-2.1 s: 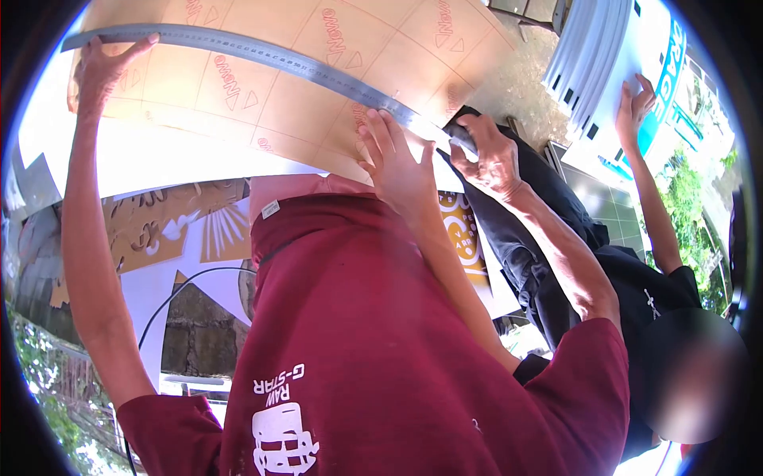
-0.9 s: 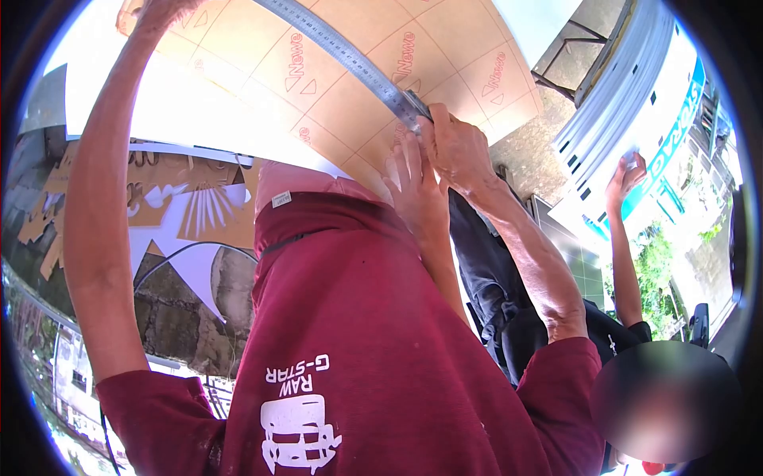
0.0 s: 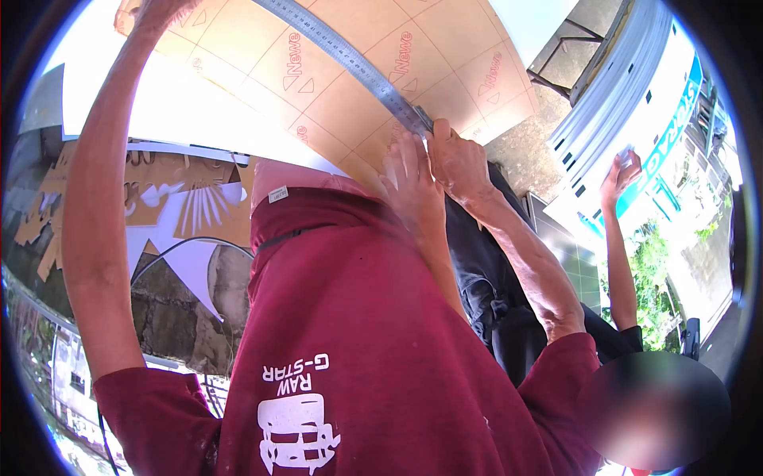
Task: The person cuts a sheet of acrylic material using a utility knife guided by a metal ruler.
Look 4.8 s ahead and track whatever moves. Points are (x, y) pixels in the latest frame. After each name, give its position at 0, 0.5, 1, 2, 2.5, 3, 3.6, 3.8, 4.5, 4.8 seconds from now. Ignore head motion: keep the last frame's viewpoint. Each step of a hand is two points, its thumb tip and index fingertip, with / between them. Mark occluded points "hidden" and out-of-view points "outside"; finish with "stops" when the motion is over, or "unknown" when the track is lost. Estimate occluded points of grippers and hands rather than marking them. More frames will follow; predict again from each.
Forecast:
utility knife: (423, 119) (442, 140) (457, 162) outside hidden hidden outside outside outside outside
long metal ruler: (340, 50) (345, 56) (358, 67) (307, 25) (282, 16) (286, 16) (284, 18) (283, 18) (287, 18) (291, 19)
right hand: (424, 138)/(441, 139) (384, 178)/(397, 144) (382, 176)/(394, 142) outside outside outside outside outside outside outside

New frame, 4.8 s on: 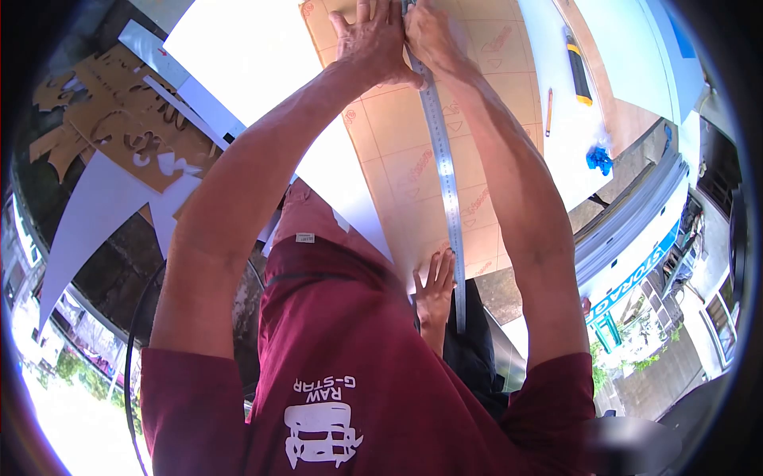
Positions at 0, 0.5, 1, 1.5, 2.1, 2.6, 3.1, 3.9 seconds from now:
utility knife: (416, 8) (419, 20) (422, 33) (425, 37) (437, 75) (455, 153) (456, 159) (462, 157)
long metal ruler: (442, 144) (443, 151) (443, 157) (441, 148) (445, 174) (441, 176) (434, 163) (420, 169)
right hand: (408, 10)/(405, 8) (404, 12)/(405, 11) (417, 53)/(434, 33) (425, 58)/(429, 61) (435, 97)/(443, 96) (451, 178)/(460, 179) (451, 184)/(460, 182) (454, 184)/(458, 180)

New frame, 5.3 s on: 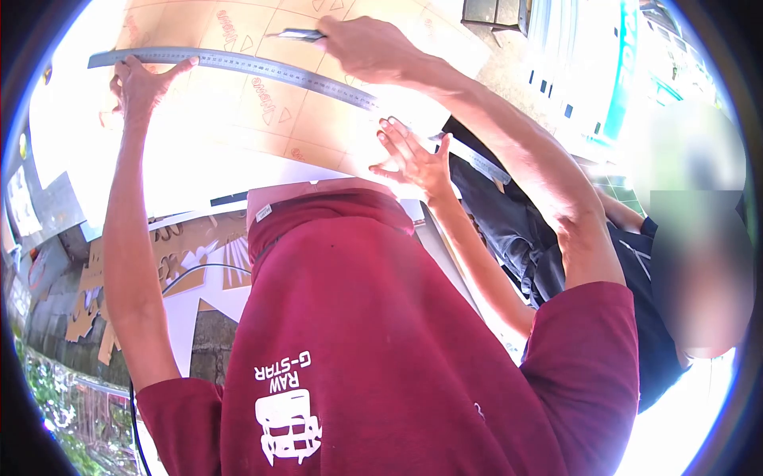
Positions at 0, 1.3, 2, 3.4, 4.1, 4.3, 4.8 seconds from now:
utility knife: (304, 35) (225, 113) (247, 123) (292, 102) (295, 100) (294, 101) (292, 112)
long metal ruler: (312, 82) (330, 89) (322, 86) (336, 90) stops
right hand: (319, 48)/(331, 44) (226, 130)/(235, 121) (272, 130)/(274, 117) (311, 109)/(317, 97) (319, 102)/(321, 94) (317, 102)/(319, 94) (313, 115)/(315, 108)

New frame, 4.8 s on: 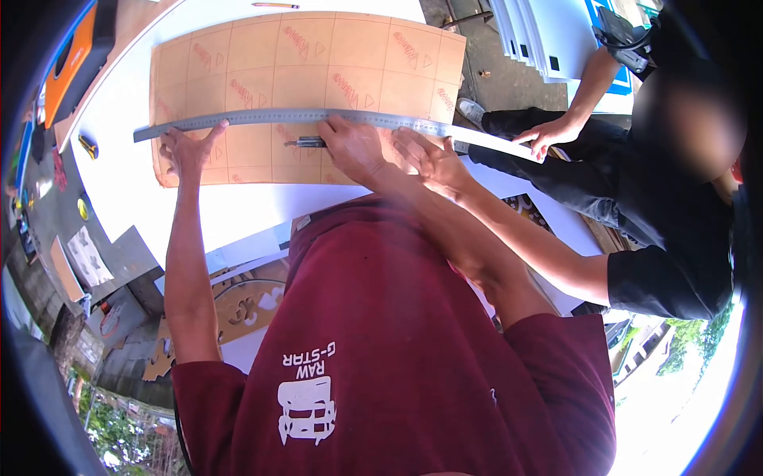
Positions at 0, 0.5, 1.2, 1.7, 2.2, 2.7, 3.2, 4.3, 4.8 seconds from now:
utility knife: (309, 142) (321, 180) (310, 155) (309, 154) (269, 120) (184, 114) (169, 119) (240, 111) (295, 108)
long metal ruler: (340, 115) (337, 115) (330, 114) (330, 115) (288, 115) (272, 118) (272, 118) (287, 120) (289, 116)
right hand: (326, 140)/(325, 134) (322, 189)/(330, 179) (312, 169)/(322, 159) (311, 167)/(320, 158) (274, 132)/(279, 124) (191, 115)/(203, 108) (169, 122)/(181, 113) (259, 118)/(257, 109) (306, 117)/(316, 108)

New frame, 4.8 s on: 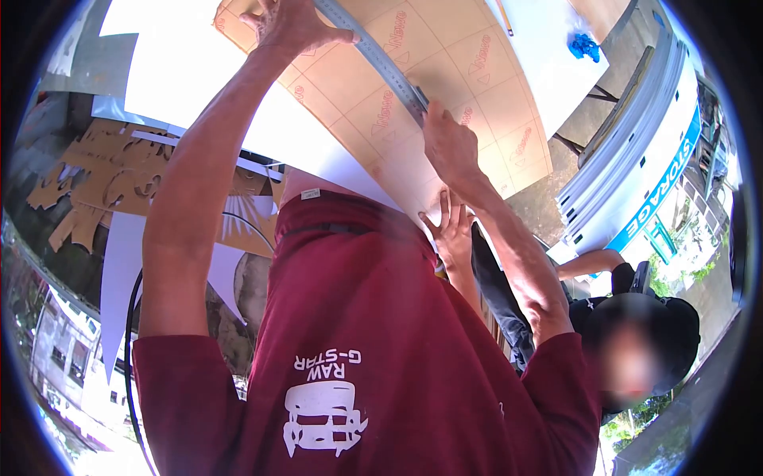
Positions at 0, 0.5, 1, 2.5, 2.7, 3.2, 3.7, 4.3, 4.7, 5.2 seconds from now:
utility knife: (421, 99) (463, 163) (480, 199) (487, 148) outside outside outside outside outside outside
long metal ruler: (408, 98) (414, 105) (417, 112) (407, 94) (400, 87) (393, 79) (399, 84) (395, 81) (398, 82) (401, 87)
right hand: (422, 117)/(436, 119) (451, 187)/(464, 175) (445, 212)/(448, 186) (441, 151)/(456, 129) (376, 15)/(390, 12) outside outside outside outside outside

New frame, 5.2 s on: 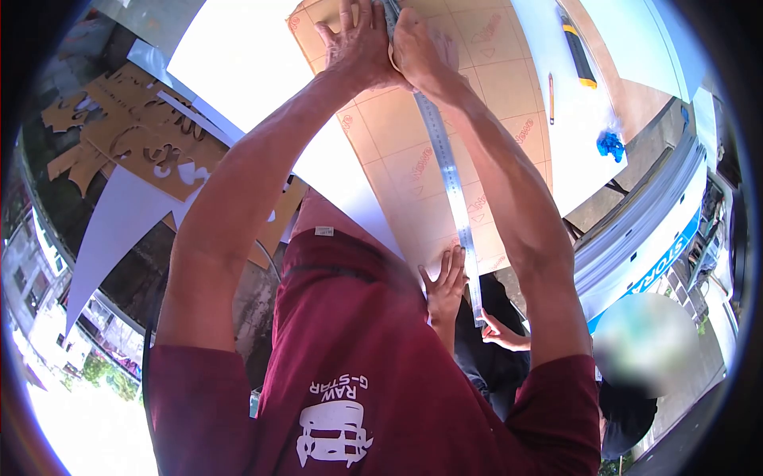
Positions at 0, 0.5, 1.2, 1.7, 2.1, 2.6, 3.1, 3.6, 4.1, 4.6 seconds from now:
utility knife: (396, 8) (419, 56) (452, 163) (464, 209) (474, 247) (480, 269) (483, 283) (489, 304) (498, 217) outside
long metal ruler: (444, 149) (447, 167) (447, 169) (447, 177) (445, 178) (445, 182) (446, 183) (447, 184) (446, 165) (441, 147)
left hand: (408, 90)/outside (405, 87)/outside (403, 85)/outside (400, 83)/outside (396, 81)/outside (395, 78)/outside unknown
right hand: (399, 31)/(411, 27) (422, 89)/(430, 80) (449, 190)/(462, 187) (459, 241)/(472, 229) (422, 267)/(449, 248) (419, 268)/(446, 248) (419, 268)/(445, 248) (419, 267)/(445, 248) (453, 207)/(468, 195) (396, 5)/(410, 7)

